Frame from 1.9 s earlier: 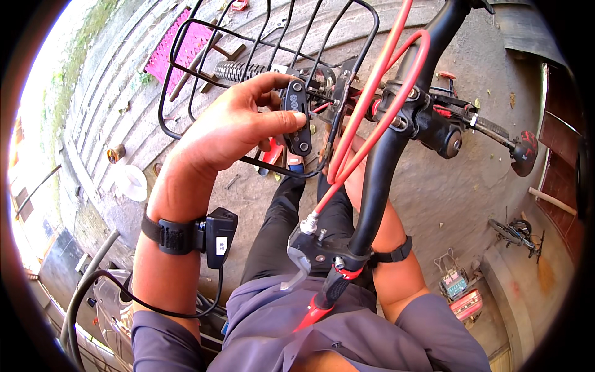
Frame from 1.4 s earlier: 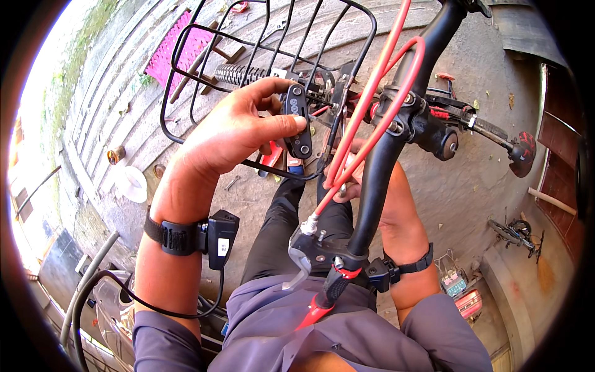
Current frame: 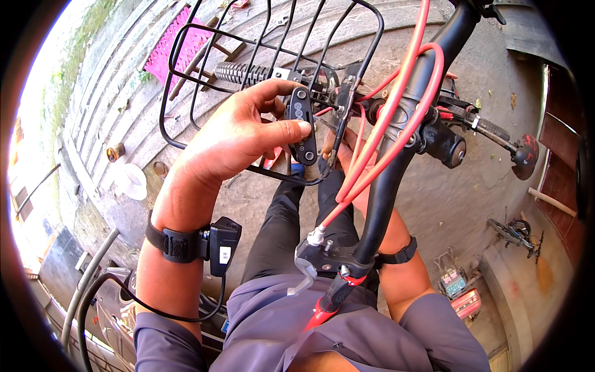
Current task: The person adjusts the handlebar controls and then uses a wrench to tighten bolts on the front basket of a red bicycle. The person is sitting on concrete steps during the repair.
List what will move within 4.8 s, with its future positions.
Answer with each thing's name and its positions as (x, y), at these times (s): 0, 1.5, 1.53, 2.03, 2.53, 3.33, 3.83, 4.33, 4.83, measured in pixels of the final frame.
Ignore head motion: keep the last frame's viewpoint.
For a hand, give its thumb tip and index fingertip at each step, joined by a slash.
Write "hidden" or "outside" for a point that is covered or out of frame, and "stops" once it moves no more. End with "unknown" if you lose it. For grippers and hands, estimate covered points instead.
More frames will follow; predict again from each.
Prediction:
black folding hex-key multi-tool: (301, 126) (223, 117) (202, 125) (157, 151) (163, 142) (169, 162) (213, 245) (218, 273) (162, 240)
red and black bicycle with wire basket: (372, 112) (372, 112) (372, 112) (379, 113) (379, 112) (378, 106) stops
left hand: (306, 132)/(303, 96) (197, 120)/(234, 60) (168, 130)/(212, 62) (146, 114)/(157, 93) (158, 103)/(166, 93) (158, 130)/(171, 126) (213, 229)/(216, 227) (216, 261)/(218, 259) (158, 226)/(163, 227)
right hand: (340, 142)/(338, 125) (426, 172)/(423, 168) (435, 169)/(431, 165) (467, 146)/(458, 118) (464, 145)/(454, 119) (461, 135)/(454, 114) (467, 154)/(450, 144) (401, 222)/(390, 224) (329, 220)/(322, 220)

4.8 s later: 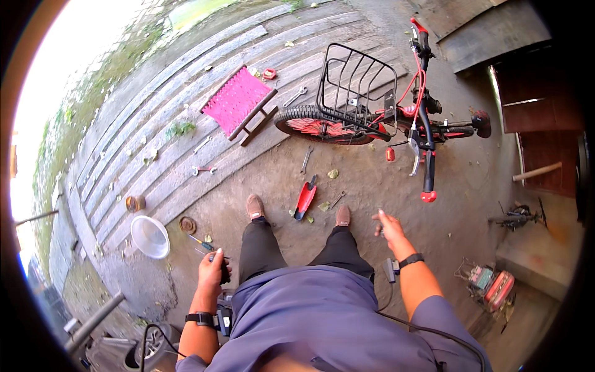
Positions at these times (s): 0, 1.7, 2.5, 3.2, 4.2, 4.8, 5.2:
black folding hex-key multi-tool: (222, 269) (209, 80) (241, 52) hidden (316, 83) (299, 89) (289, 107)
small steel wrench: hidden (324, 202) (315, 216) hidden hidden hidden hidden
left hand: (220, 251)/(223, 255) (222, 67)/(219, 78) (260, 43)/(252, 50) (306, 45)/(298, 49) (326, 84)/(321, 87) (308, 88)/(308, 92) (293, 108)/(300, 108)
right hand: (381, 211)/(373, 219) (325, 206)/(318, 205) (315, 218)/(317, 214) (275, 136)/(283, 148) (302, 132)/(319, 147) (305, 138)/(313, 157) (279, 100)/(290, 110)

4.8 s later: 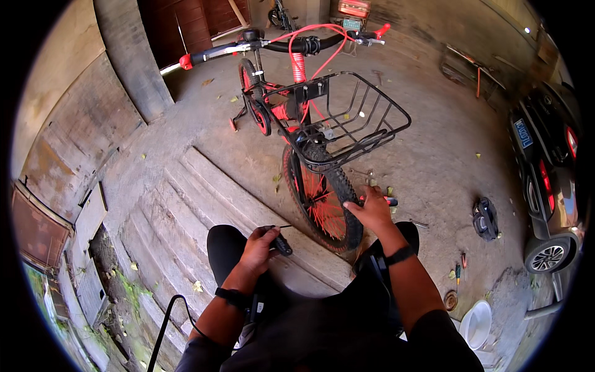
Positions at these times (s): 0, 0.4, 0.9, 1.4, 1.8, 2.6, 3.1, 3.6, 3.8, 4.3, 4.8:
black folding hex-key multi-tool: (278, 242) (316, 241) (316, 242) (310, 248) (325, 248) (383, 222) (435, 151) (343, 97) (332, 106) (335, 112) (338, 112)
small steel wrench: hidden hidden hidden hidden (277, 225) (279, 230) (271, 195) (290, 184) (293, 186) (295, 189) (296, 190)
left hand: (276, 228)/(277, 230) (319, 233)/(306, 230) (295, 230)/(303, 238) (297, 235)/(305, 235) (278, 225)/(284, 227) (283, 229)/(284, 232) (267, 186)/(276, 186) (288, 172)/(297, 173) (292, 176)/(299, 178) (294, 180)/(303, 182) (297, 181)/(305, 182)
right hand: (343, 208)/(359, 190) (313, 257)/(320, 238) (309, 246)/(311, 238) (304, 252)/(302, 244) (322, 257)/(318, 246) (376, 226)/(375, 216) (424, 165)/(419, 143) (347, 112)/(333, 91) (339, 117)/(323, 100) (340, 123)/(326, 109) (341, 123)/(329, 110)

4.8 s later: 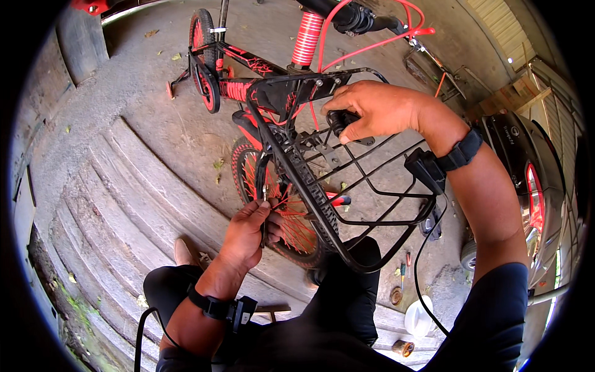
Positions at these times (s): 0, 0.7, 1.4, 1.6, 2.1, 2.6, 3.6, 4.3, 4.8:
black folding hex-key multi-tool: (345, 124) (345, 123) (362, 116) (359, 118) (362, 119) (363, 120) (362, 120) (361, 120) (357, 121)
small steel wrench: (264, 216) (287, 211) (281, 165) (269, 163) (289, 165) (293, 157) (297, 147) (320, 181) (300, 155)
left hand: (266, 203)/(275, 204) (287, 198)/(298, 204) (288, 177)/(286, 151) (284, 175)/(276, 142) (297, 170)/(293, 160) (281, 149)/(298, 153) (289, 139)/(305, 145) (323, 193)/(317, 176) (287, 152)/(301, 149)
right hand: (348, 142)/(329, 115) (358, 137)/(327, 113) (374, 135)/(345, 103) (376, 128)/(347, 110) (372, 131)/(364, 124) (377, 132)/(357, 119) (375, 140)/(345, 106) (374, 137)/(344, 103) (371, 132)/(338, 113)

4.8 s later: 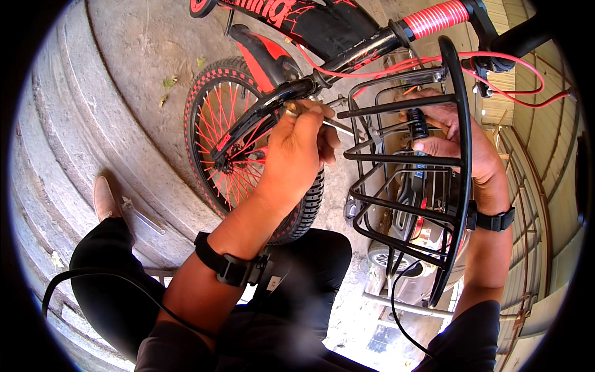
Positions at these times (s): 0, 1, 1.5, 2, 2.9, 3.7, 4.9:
black folding hex-key multi-tool: (417, 125) (416, 122) (418, 122) (413, 131) hidden (399, 130) (396, 131)
small steel wrench: (327, 122) (342, 164) (317, 142) (317, 148) (330, 143) (328, 145) (332, 167)
left hand: (314, 112)/(330, 115) (346, 179)/(345, 164) (332, 140)/(334, 148) (347, 161)/(342, 128) (352, 148)/(348, 105) (354, 151)/(346, 105) (349, 162)/(345, 152)
right hand: (422, 142)/(404, 104) (424, 139)/(403, 97) (421, 143)/(407, 103) (408, 142)/(390, 113) (390, 137)/(376, 113) (391, 141)/(371, 112) (379, 152)/(372, 113)

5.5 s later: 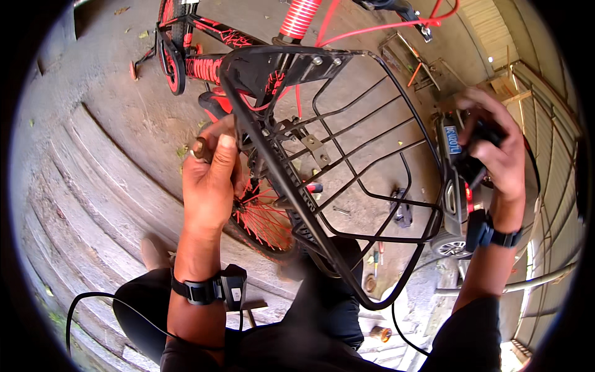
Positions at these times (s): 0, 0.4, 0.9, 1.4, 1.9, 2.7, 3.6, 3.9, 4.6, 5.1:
black folding hex-key multi-tool: (478, 153) (368, 231) (321, 213) (307, 194) (310, 193) (310, 195) (313, 198) (312, 195) (319, 191) (319, 189)
small steel wrench: (200, 149) hidden hidden hidden hidden hidden hidden hidden (214, 175) (224, 192)
left hand: (227, 133)/(248, 125) (208, 134)/(246, 159) (200, 136)/(236, 164) (198, 134)/(234, 166) (196, 135)/(232, 166) (195, 138)/(235, 167) (190, 143)/(235, 164) (196, 132)/(239, 151) (227, 154)/(253, 136) (235, 169)/(265, 158)
right hand: (476, 154)/(470, 104) (372, 213)/(362, 185) (327, 179)/(306, 152) (328, 172)/(296, 141) (336, 167)/(307, 135) (332, 169)/(304, 138) (338, 172)/(308, 140) (332, 163)/(311, 136) (351, 164)/(313, 136) (351, 163)/(312, 136)

